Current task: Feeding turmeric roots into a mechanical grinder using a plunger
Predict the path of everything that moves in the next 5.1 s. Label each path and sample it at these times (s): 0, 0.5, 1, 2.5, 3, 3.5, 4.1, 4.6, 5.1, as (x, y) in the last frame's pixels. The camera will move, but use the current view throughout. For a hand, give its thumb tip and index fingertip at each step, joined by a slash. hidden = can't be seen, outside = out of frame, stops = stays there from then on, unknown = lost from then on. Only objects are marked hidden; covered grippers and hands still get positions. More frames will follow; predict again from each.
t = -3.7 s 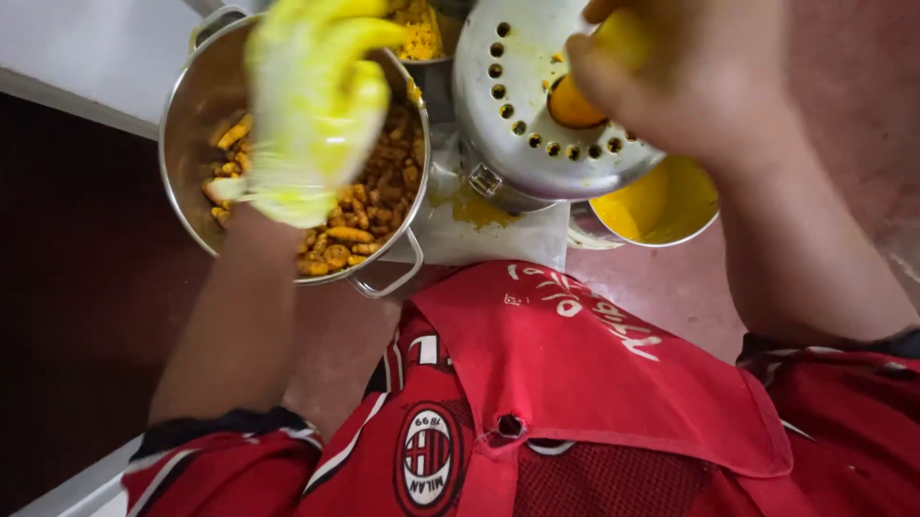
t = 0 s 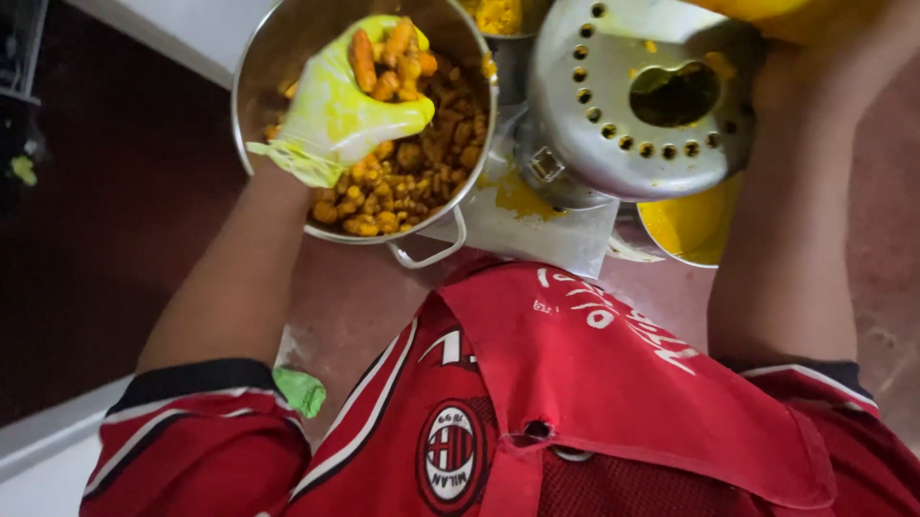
yellow-orange plunger: (783, 9) (784, 6) (785, 4) hidden hidden hidden (720, 50) (704, 54) (683, 61)
handful of turmeric roots: (391, 63) (714, 15) (723, 67) (693, 91) (666, 102) (666, 102) hidden hidden hidden
left hand: (432, 109)/(415, 43) (701, 71)/(733, 41) (710, 119)/(750, 35) (661, 130)/(701, 71) (639, 57)/(662, 37) (601, 47)/(640, 28) (608, 21)/(637, 19) (600, 25)/(627, 16) (604, 7)/(628, 5)

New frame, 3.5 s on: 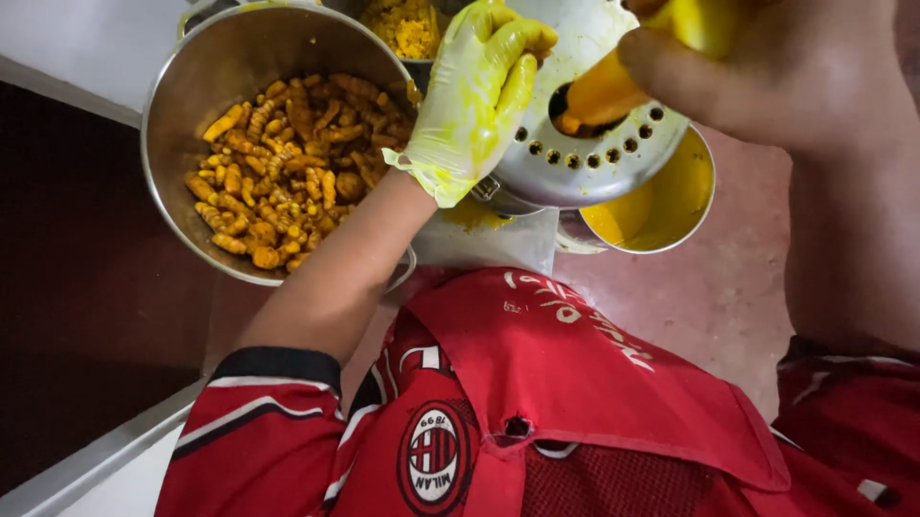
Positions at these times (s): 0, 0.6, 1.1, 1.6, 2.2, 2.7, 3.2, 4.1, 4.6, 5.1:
yellow-orange plunger: hidden (624, 68) (611, 74) (593, 82) (571, 102) (622, 89) (687, 73) (625, 80) (632, 25) (634, 27)
left hand: (518, 72)/(551, 53) (520, 49)/(546, 46) (513, 54)/(536, 44) (514, 39)/(536, 34) (519, 41)/(531, 47) (587, 91)/(597, 79) (533, 10)/(538, 21) (362, 261)/(349, 154) (405, 236)/(364, 149) (395, 227)/(371, 160)

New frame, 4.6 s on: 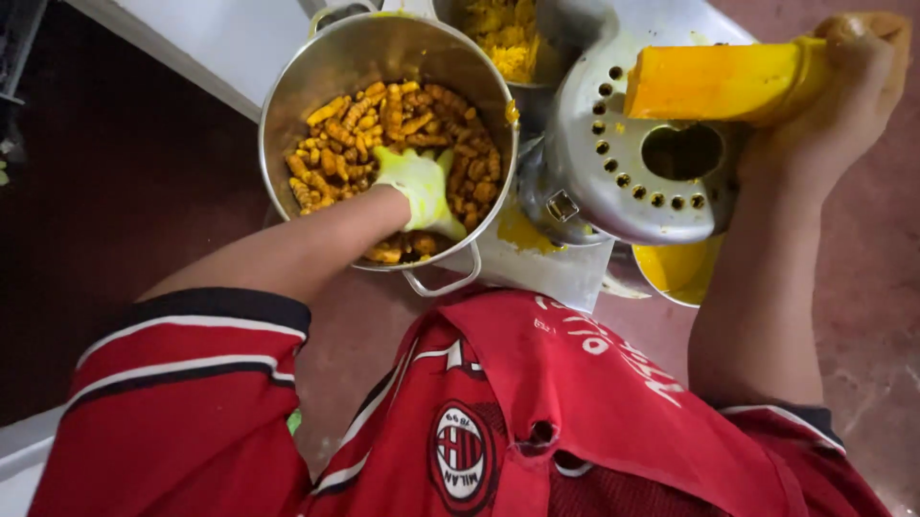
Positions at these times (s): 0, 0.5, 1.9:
left hand: (468, 244)/(444, 157) (461, 233)/(449, 168) (406, 157)/(413, 127)
right hand: (843, 50)/(846, 66) (849, 46)/(838, 57) (865, 26)/(854, 42)

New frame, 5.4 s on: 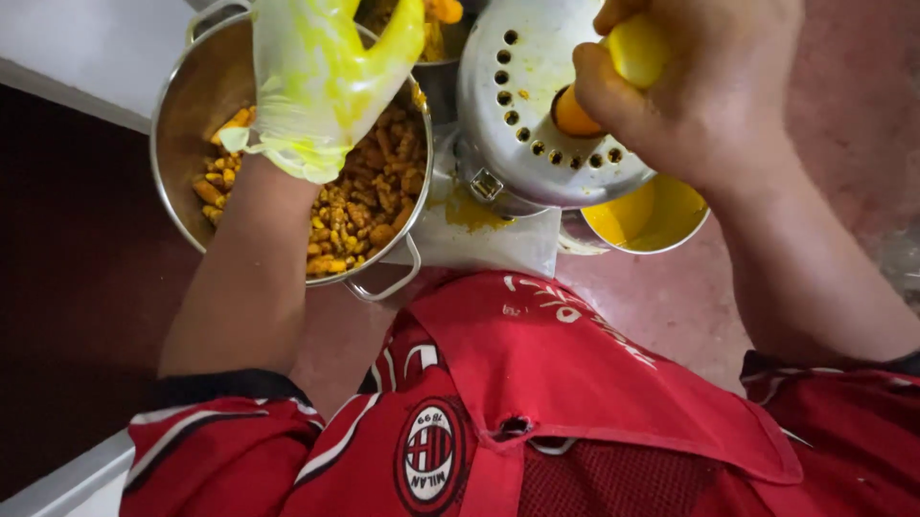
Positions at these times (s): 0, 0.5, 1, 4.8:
yellow-orange plunger: (615, 72) (603, 81) (588, 92) (624, 13)
handful of turmeric roots: (431, 11) outside outside hidden
left hand: outside/(408, 4) outside outside (427, 189)/(368, 120)
right hand: (592, 52)/(611, 34) (578, 70)/(599, 50) (557, 85)/(575, 73) outside

